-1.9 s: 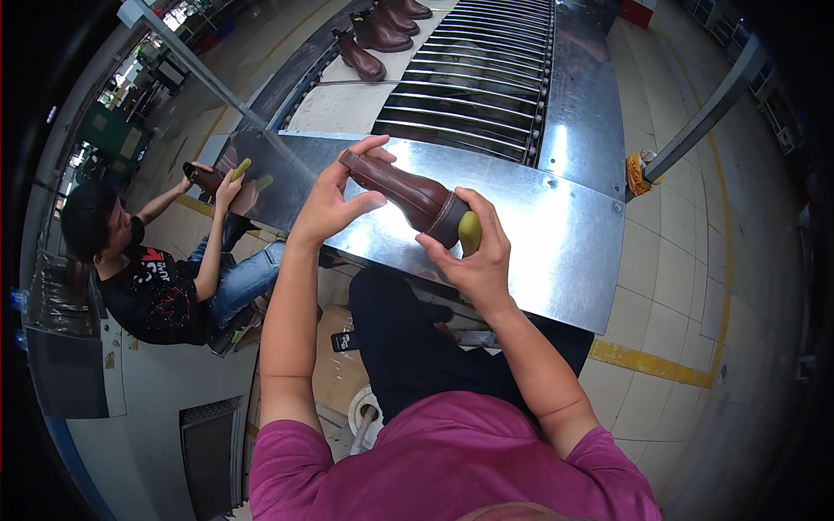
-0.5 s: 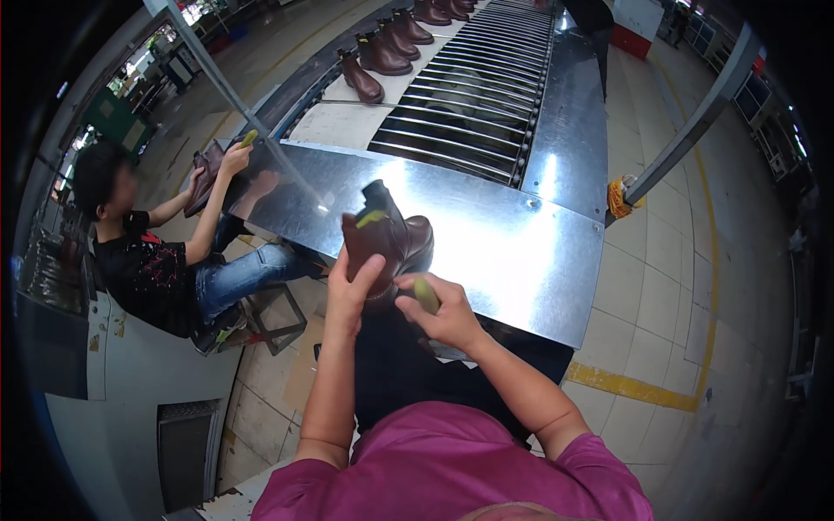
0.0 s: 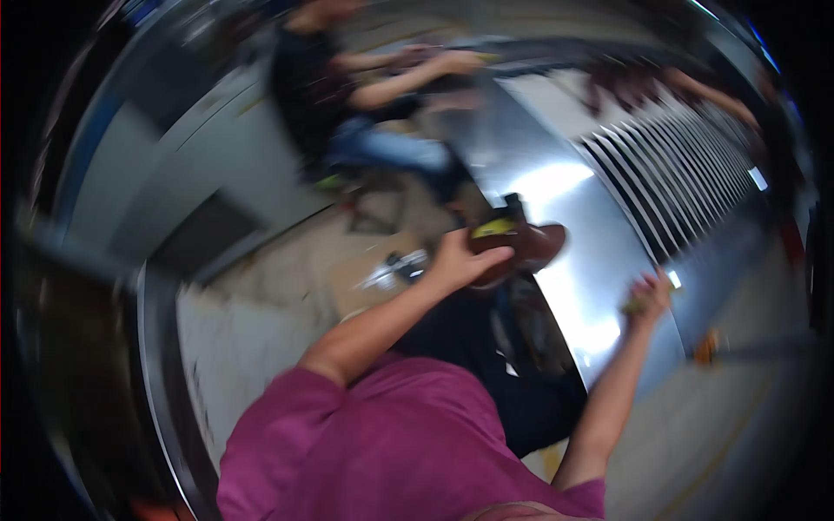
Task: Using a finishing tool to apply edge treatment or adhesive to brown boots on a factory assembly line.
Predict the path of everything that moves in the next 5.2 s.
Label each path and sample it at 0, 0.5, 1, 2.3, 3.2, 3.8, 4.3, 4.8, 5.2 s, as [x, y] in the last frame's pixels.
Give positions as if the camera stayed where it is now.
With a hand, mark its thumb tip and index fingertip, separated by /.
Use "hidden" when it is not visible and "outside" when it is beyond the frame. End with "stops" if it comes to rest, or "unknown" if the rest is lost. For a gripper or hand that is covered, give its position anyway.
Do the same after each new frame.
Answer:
olive-green finishing tool: [648, 296] [644, 291] [645, 290] [624, 300] [626, 312] [636, 300] stops
brown leather ankle boot: [513, 246] [91, 336] [95, 337] hidden hidden hidden hidden hidden hidden
brown leather ankle boot: [593, 91] [593, 91] [593, 91] [593, 91] [591, 88] [593, 204] [576, 237] [570, 235] [538, 236]
left hand: [500, 250]/[490, 231] [102, 328]/[90, 344] [98, 323]/[88, 356] [512, 116]/[509, 100] [585, 96]/[571, 89] [562, 191]/[563, 185] [561, 219]/[561, 226] [565, 219]/[564, 224] [503, 244]/[507, 212]
right hand: [662, 270]/[653, 266] [654, 265]/[649, 263] [656, 265]/[648, 264] [631, 282]/[629, 285] [625, 299]/[629, 297] [649, 282]/[641, 286] [654, 278]/[647, 281] stops

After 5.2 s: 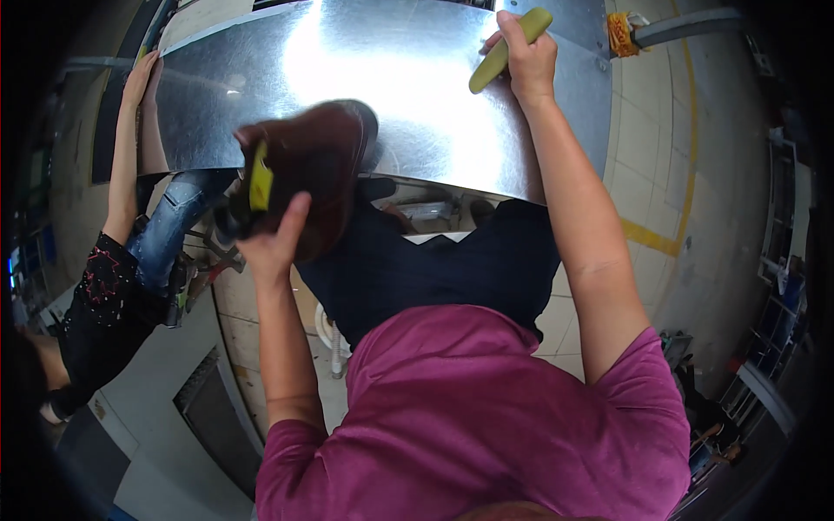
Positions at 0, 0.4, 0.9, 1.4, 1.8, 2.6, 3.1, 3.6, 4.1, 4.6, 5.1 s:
olive-green finishing tool: [509, 49] [504, 59] [399, 93] [400, 88] [363, 81] [548, 113] [479, 48] [446, 38] [483, 57] [341, 16] [270, 23]
brown leather ankle boot: [306, 176] [318, 211] [322, 212] [336, 216] [324, 218] [439, 142] [398, 136] [392, 146] [387, 140] [380, 133] [378, 129]
left hand: [303, 194]/[268, 163] [331, 235]/[286, 202] [334, 238]/[285, 208] [339, 237]/[302, 214] [321, 229]/[302, 209] [367, 157]/[393, 134] [379, 174]/[398, 143] [380, 179]/[400, 140] [383, 183]/[404, 141] [410, 190]/[422, 144] [414, 182]/[427, 135]
right hand: [503, 19]/[500, 25] [499, 22]/[487, 28] [398, 47]/[375, 65] [399, 42]/[374, 64] [335, 79]/[336, 91] [533, 82]/[509, 65] [442, 34]/[430, 36] [413, 21]/[406, 31] [446, 37]/[441, 29] [299, 12]/[318, 15] [234, 21]/[248, 25]

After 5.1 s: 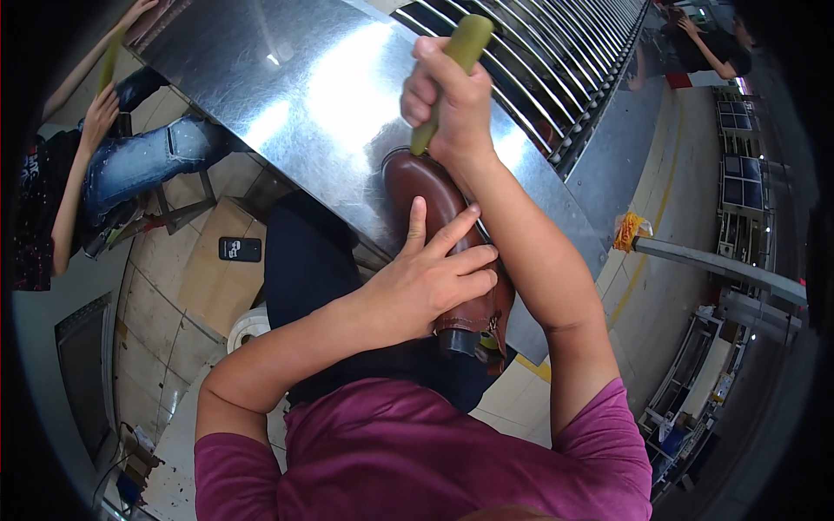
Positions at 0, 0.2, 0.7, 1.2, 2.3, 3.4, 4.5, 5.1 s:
olive-green finishing tool: [450, 82] [534, 95] [598, 283] [549, 294] [560, 208] [562, 200] [544, 282] [545, 282]
brown leather ankle boot: [450, 247] [462, 248] [451, 208] [483, 215] [472, 205] [470, 200] [498, 197] [500, 207]
left hand: [449, 305]/[487, 281] [449, 286]/[501, 258] [480, 219]/[471, 162] [518, 220]/[466, 138] [494, 211]/[440, 144] [440, 172]/[435, 148] [477, 183]/[470, 166] [467, 198]/[462, 167]
right hand: [429, 45]/[425, 57] [535, 53]/[512, 54] [623, 261]/[611, 238] [579, 278]/[572, 262] [573, 185]/[565, 181] [571, 179]/[564, 165] [568, 261]/[566, 243] [564, 265]/[566, 240]

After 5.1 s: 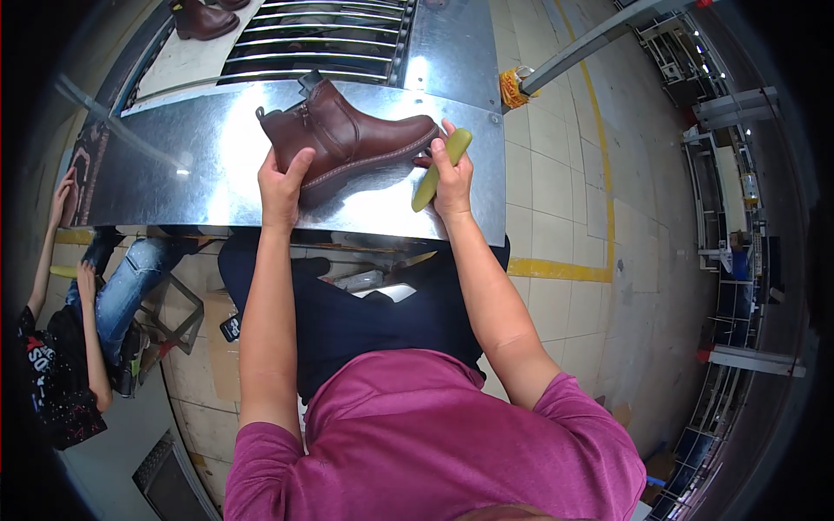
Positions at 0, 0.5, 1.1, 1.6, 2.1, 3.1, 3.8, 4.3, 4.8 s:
olive-green finishing tool: [440, 169] [391, 205] [368, 213] [375, 196] [397, 163] [401, 184] [385, 183] [343, 117] [380, 101]
brown leather ankle boot: [345, 141] [310, 239] [306, 254] [310, 260] [317, 261] [307, 180] [279, 182] [271, 178] [312, 157]
left hand: [308, 152]/[301, 138] [304, 304]/[276, 276] [309, 312]/[273, 287] [309, 316]/[281, 293] [300, 315]/[288, 291] [319, 160]/[259, 148] [285, 175]/[259, 167] [290, 181]/[268, 175] [333, 159]/[276, 144]
right hand: [436, 142]/[435, 126] [391, 173]/[365, 154] [365, 183]/[339, 167] [361, 180]/[346, 156] [382, 138]/[376, 122] [378, 168]/[378, 147] [376, 143]/[370, 143] [325, 86]/[330, 89] [357, 99]/[361, 98]

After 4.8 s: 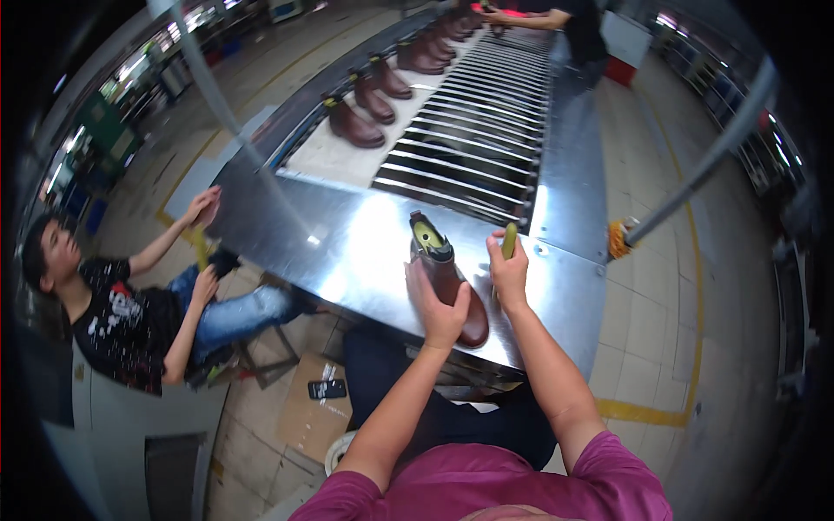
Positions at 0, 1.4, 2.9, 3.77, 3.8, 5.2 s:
brown leather ankle boot: [446, 280] [272, 429] hidden hidden hidden hidden
left hand: [462, 286]/[418, 261] [273, 435]/[253, 431] unknown
right hand: [490, 239]/[493, 237] [489, 218]/[489, 221] [480, 222]/[477, 222] [480, 221]/[476, 217] [480, 221]/[476, 217] [485, 233]/[482, 232]

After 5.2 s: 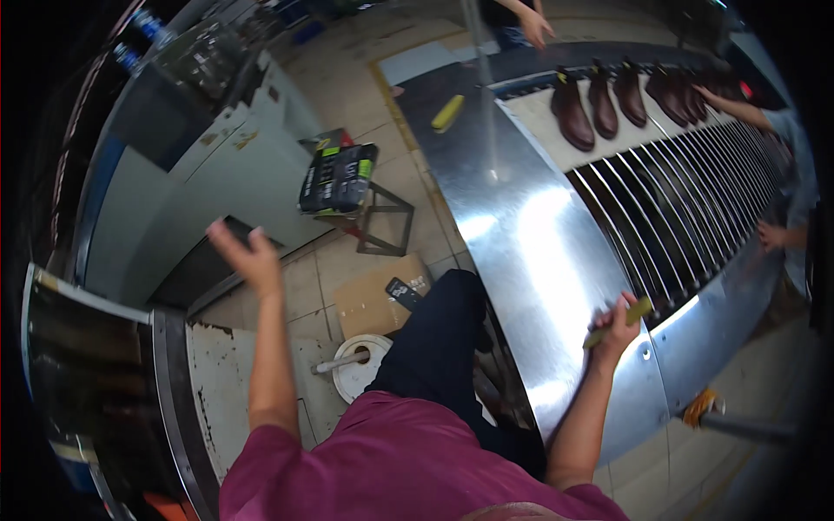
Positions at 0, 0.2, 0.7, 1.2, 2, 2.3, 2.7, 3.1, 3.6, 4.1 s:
olive-green finishing tool: [618, 322] [619, 325] [611, 332] [609, 327] [608, 316] [617, 322] [621, 324] [594, 324] [549, 373] [578, 371]
brown leather ankle boot: [602, 104] [602, 104] [602, 104] [602, 104] [509, 137] [529, 187] [541, 322] [498, 325] [488, 354] [493, 334]
left hand: [255, 231]/[217, 223] [361, 176]/[329, 150] [563, 145]/[560, 129] [508, 99]/[470, 82] [522, 133]/[504, 111] [535, 174]/[522, 164] [542, 324]/[544, 315] [489, 341]/[499, 308] [474, 376]/[490, 332] [482, 350]/[498, 314]
right hand: [621, 297]/[621, 293] [625, 301]/[625, 295] [608, 312]/[610, 306] [604, 307]/[606, 302] [609, 295]/[609, 290] [614, 299]/[615, 293] [624, 300]/[624, 294] [598, 305]/[602, 287] [544, 361]/[553, 331] [581, 350]/[588, 335]

